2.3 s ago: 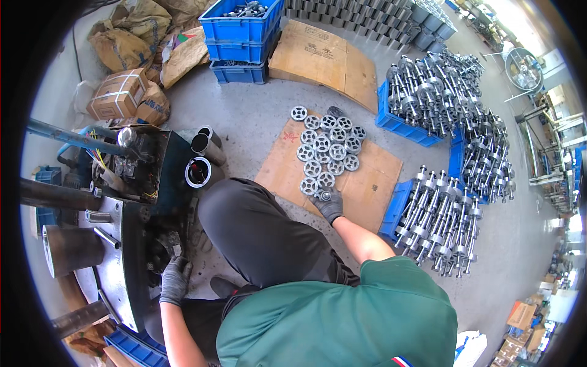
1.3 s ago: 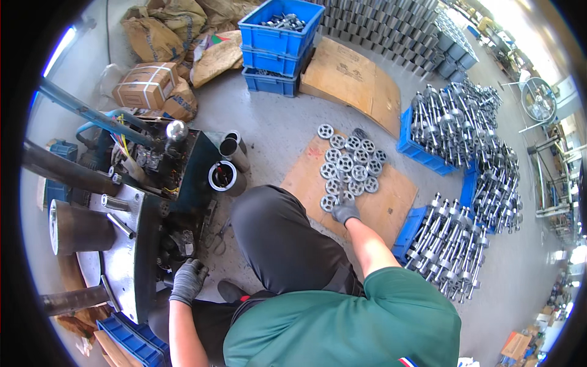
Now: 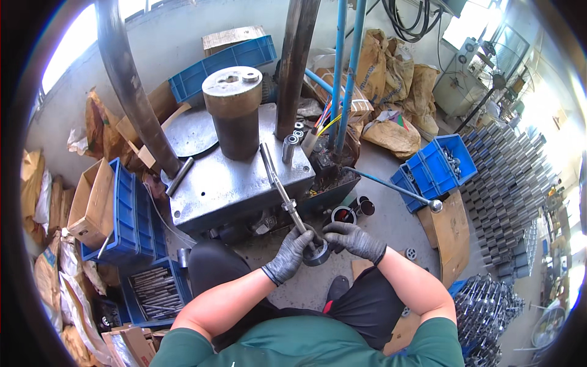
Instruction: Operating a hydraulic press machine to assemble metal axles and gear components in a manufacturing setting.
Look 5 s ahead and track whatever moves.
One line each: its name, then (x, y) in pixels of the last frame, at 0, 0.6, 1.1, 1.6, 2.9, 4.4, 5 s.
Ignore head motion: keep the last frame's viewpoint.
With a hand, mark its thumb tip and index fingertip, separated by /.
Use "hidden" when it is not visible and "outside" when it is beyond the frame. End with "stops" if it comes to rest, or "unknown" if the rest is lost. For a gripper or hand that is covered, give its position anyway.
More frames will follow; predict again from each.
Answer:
steel axle shaft: (291, 207) (284, 201) (280, 187) (260, 181) (228, 32) stops
round metal gear wheel: (316, 252) (309, 253) (299, 238) (285, 222) hidden (233, 58) (233, 57)
blue press lever with ball knob: (394, 187) (394, 187) (394, 187) (394, 187) (394, 187) (377, 201) (376, 201)
left hand: (311, 232)/(314, 234) (304, 229)/(308, 234) (295, 210)/(298, 219) (286, 207)/(286, 203) (239, 54)/(237, 56) (234, 51)/(233, 42) (234, 51)/(232, 42)
right hand: (326, 238)/(323, 234) (332, 238)/(335, 232) (331, 242)/(334, 240) (337, 243)/(333, 240) (347, 245)/(342, 232) (393, 243)/(396, 242) (392, 243)/(399, 242)

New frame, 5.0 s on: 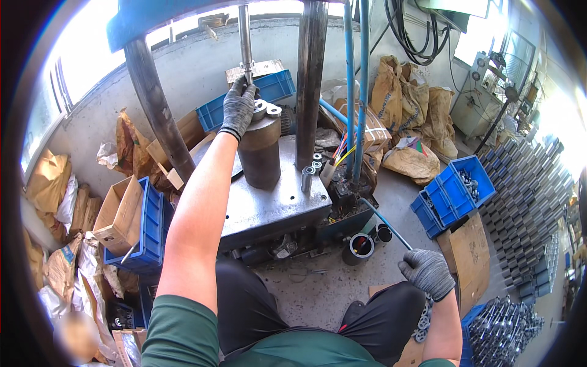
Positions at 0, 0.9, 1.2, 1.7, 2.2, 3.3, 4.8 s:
steel axle shaft: (248, 67) (249, 72) (248, 71) (248, 71) (248, 74) (248, 79) (246, 74)
blue press lever with ball knob: (388, 226) (399, 184) (396, 190) (391, 227) (391, 227) (392, 221) (399, 172)
left hand: (253, 87)/(252, 78) (252, 86)/(255, 81) (250, 76)/(257, 82) (246, 71)/(257, 87) (248, 78)/(256, 85) (251, 83)/(256, 86) (243, 82)/(245, 80)
right hand: (402, 266)/(409, 265) (426, 148)/(428, 146) (422, 165)/(424, 163) (408, 269)/(406, 265) (411, 270)/(409, 265) (416, 254)/(409, 246) (419, 124)/(423, 126)

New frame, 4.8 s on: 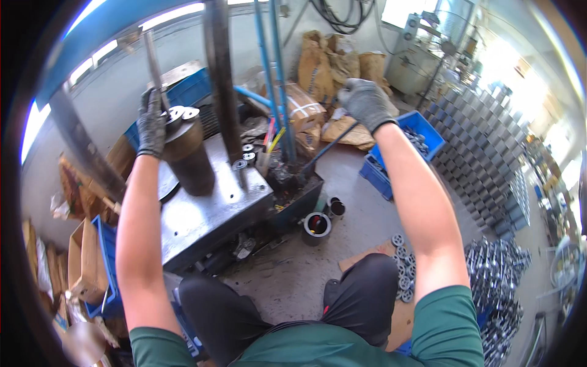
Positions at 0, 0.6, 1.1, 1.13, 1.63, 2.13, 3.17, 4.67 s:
steel axle shaft: (160, 84) (155, 88) (163, 81) (164, 81) (167, 84) (172, 88) (128, 109) (152, 77)
round metal gear wheel: hidden hidden hidden hidden hidden hidden (162, 103) (176, 94)
blue press lever with ball knob: (332, 144) (332, 144) (345, 177) (345, 177) (348, 182) (348, 182) (348, 182) (337, 180)
small metal bearing ring: hidden hidden hidden hidden hidden (240, 152) hidden (186, 120)
left hand: (158, 94)/(160, 91) (147, 97)/(151, 95) (164, 87)/(170, 89) (165, 86)/(171, 88) (174, 88)/(175, 90) (180, 93)/(179, 91) (140, 96)/(146, 97) (163, 71)/(163, 78)
right hand: (342, 91)/(347, 92) (344, 96)/(349, 97) (374, 172)/(378, 169) (373, 178)/(377, 173) (257, 182)/(251, 170) (244, 169)/(245, 163) (187, 119)/(189, 112) (362, 176)/(366, 173)

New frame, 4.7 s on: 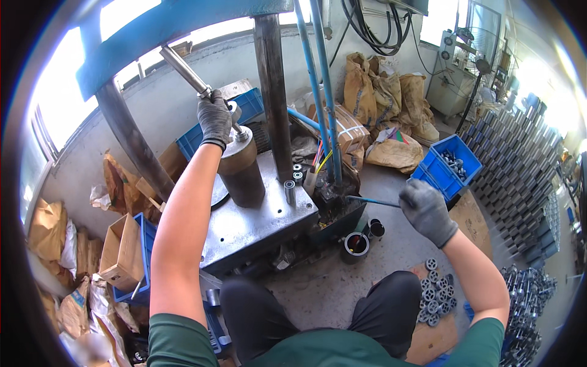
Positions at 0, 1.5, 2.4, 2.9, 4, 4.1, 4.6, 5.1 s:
steel axle shaft: (207, 94) (221, 80) stops
blue press lever with ball knob: (381, 203) (380, 203) (378, 215) (376, 183) (372, 207) (374, 214) (377, 215) (374, 205)
left hand: (218, 89)/(218, 95) (231, 78)/(234, 85) stops
right hand: (404, 201)/(407, 199) (407, 205)/(395, 196) (402, 247)/(395, 242) (395, 140)/(394, 135) (398, 221)/(388, 214) (397, 238)/(388, 232) (401, 250)/(396, 246) (401, 216)/(395, 210)

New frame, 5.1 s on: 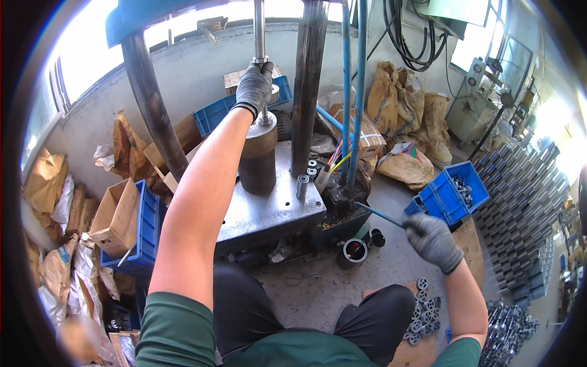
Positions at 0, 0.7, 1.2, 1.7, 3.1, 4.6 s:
steel axle shaft: (260, 61) (262, 61) (263, 61) (265, 60) (261, 61) (264, 208)
round metal gear wheel: (271, 93) (272, 92) (274, 93) (275, 92) (272, 92) (282, 221)
blue press lever with ball knob: (384, 217) (382, 220) (386, 230) (384, 225) (386, 214) (394, 220)
small metal bearing ring: (264, 121) (264, 121) (264, 121) (264, 121) (264, 121) (306, 236)
left hand: (270, 63)/(266, 70) (270, 64)/(266, 69) (272, 63)/(268, 67) (273, 63)/(268, 67) (271, 61)/(267, 68) (264, 198)/(274, 204)
right hand: (411, 232)/(406, 225) (408, 246)/(400, 237) (406, 271)/(400, 267) (404, 265)/(399, 260) (413, 218)/(413, 216) (426, 230)/(428, 219)

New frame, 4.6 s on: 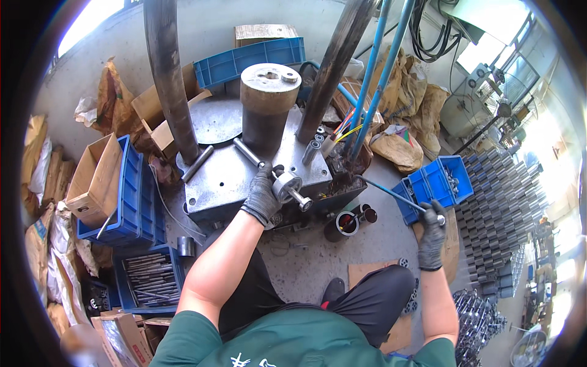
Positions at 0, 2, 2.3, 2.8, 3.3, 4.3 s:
steel axle shaft: (268, 171) outside outside outside outside outside
round metal gear wheel: (286, 186) outside outside outside outside outside
left hand: (269, 160)/(279, 167) (311, 248)/(321, 242) (316, 257)/(328, 252) (311, 261)/(320, 258) (305, 260)/(314, 257) (311, 270)/(321, 268)
right hand: (430, 211)/(432, 202) outside outside outside outside outside

